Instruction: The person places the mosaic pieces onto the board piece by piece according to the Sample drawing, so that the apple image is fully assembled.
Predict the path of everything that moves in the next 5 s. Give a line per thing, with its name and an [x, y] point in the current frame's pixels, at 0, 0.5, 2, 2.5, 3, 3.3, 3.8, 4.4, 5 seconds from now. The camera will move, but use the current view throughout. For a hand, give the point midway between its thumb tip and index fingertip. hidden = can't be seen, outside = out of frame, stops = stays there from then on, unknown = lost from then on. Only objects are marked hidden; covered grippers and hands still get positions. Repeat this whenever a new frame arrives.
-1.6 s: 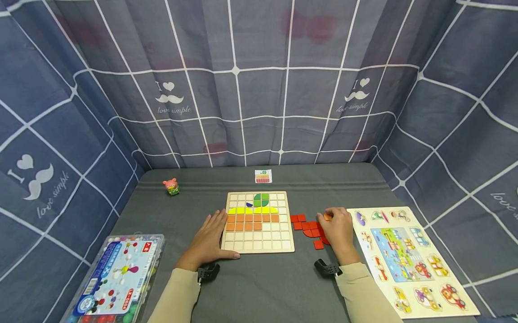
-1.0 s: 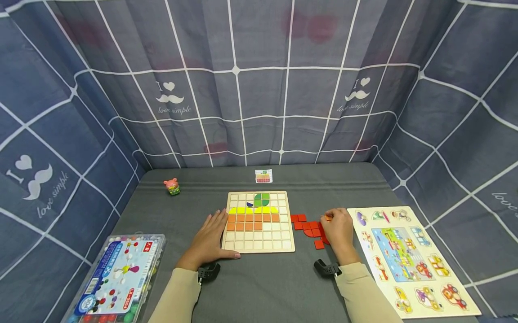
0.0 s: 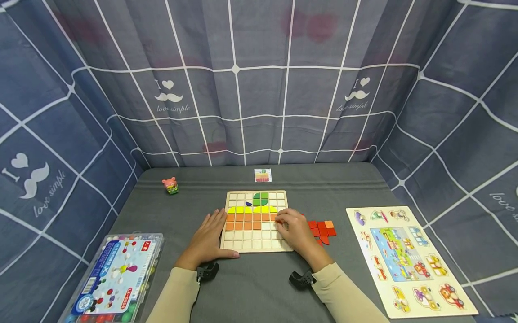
orange square tile: [278, 222] [263, 224] stops
right hand: [275, 224] [260, 228] [291, 224] [325, 221] [329, 225] [328, 226] [330, 225] [327, 227] [323, 222]

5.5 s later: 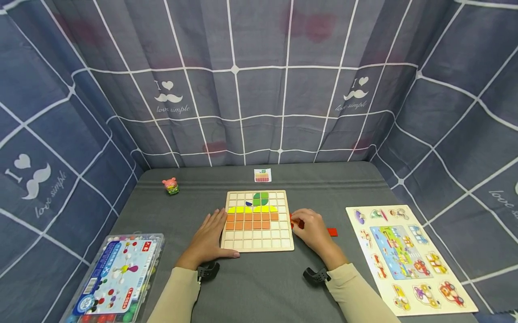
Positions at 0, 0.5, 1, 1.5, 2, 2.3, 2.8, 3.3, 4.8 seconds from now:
orange square tile: [294, 223] [276, 225] stops
red square tile: [293, 217] [293, 217] [293, 217] [293, 217] [293, 216] [293, 217] [293, 217] [294, 216] [239, 233]
right hand: [292, 223] [273, 228] [270, 227] [292, 216] [291, 218] [291, 219] [293, 220] [295, 218] [236, 236]

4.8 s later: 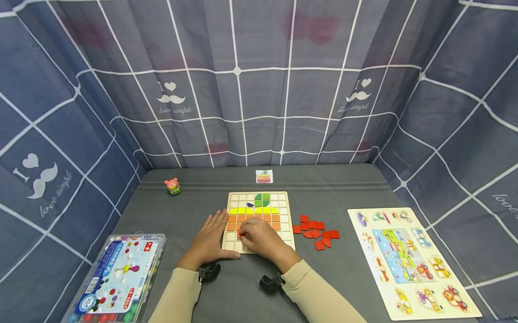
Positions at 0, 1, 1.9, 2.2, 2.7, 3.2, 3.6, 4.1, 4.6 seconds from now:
red square tile: [304, 218] [304, 218] [303, 219] [303, 219] [303, 217] [290, 213] [263, 224] [239, 235] [239, 236]
right hand: [237, 237] [227, 240] [303, 221] [303, 221] [302, 220] [288, 217] [260, 226] [236, 240] [239, 242]

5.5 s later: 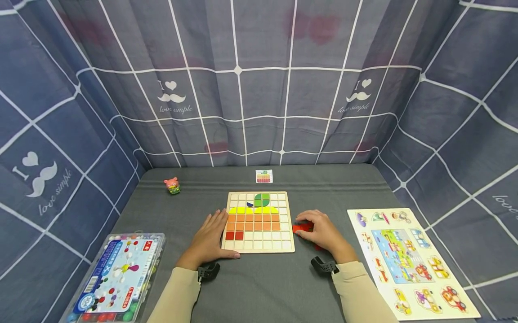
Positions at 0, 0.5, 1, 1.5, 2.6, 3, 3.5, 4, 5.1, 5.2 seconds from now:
red square tile: [296, 229] [296, 228] [296, 226] [284, 221] [248, 235] stops
red square tile: [304, 228] [304, 228] [304, 228] [304, 228] [304, 228] [304, 228] [304, 227] [304, 227] [286, 222] [280, 220]
right hand: [295, 228] [294, 230] [294, 228] [282, 226] [245, 242] [262, 233] [300, 227] [303, 230] [284, 228] [278, 226]

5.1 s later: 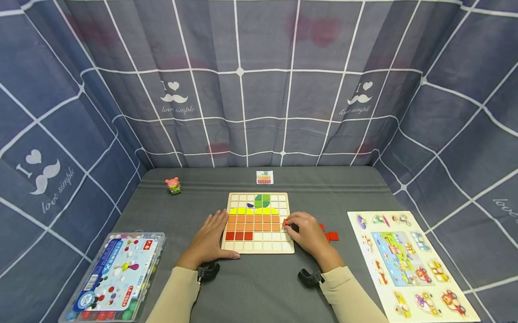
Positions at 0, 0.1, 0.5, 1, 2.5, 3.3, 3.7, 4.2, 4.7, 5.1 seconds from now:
red square tile: [287, 223] [280, 221] [265, 227] [258, 235] stops
red square tile: [312, 227] [312, 227] [312, 227] [312, 227] [311, 226] [306, 223] [271, 232] [266, 236] stops
right hand: [284, 229] [278, 227] [263, 230] [255, 242] [310, 230] [304, 228] [270, 237] [265, 241] [308, 225] [317, 231]

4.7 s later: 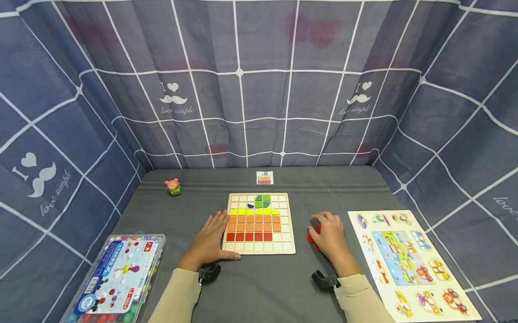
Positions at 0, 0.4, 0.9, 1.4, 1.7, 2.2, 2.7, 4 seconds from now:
red square tile: [318, 229] [319, 229] [292, 230] [276, 236] [277, 236] [277, 236] [277, 236] hidden
red quarter-circle tile: [309, 238] [309, 238] hidden hidden hidden [309, 238] [278, 243] [230, 246]
right hand: [309, 225] [318, 231] [289, 235] [273, 243] [290, 232] [308, 242] [275, 247] [265, 246]

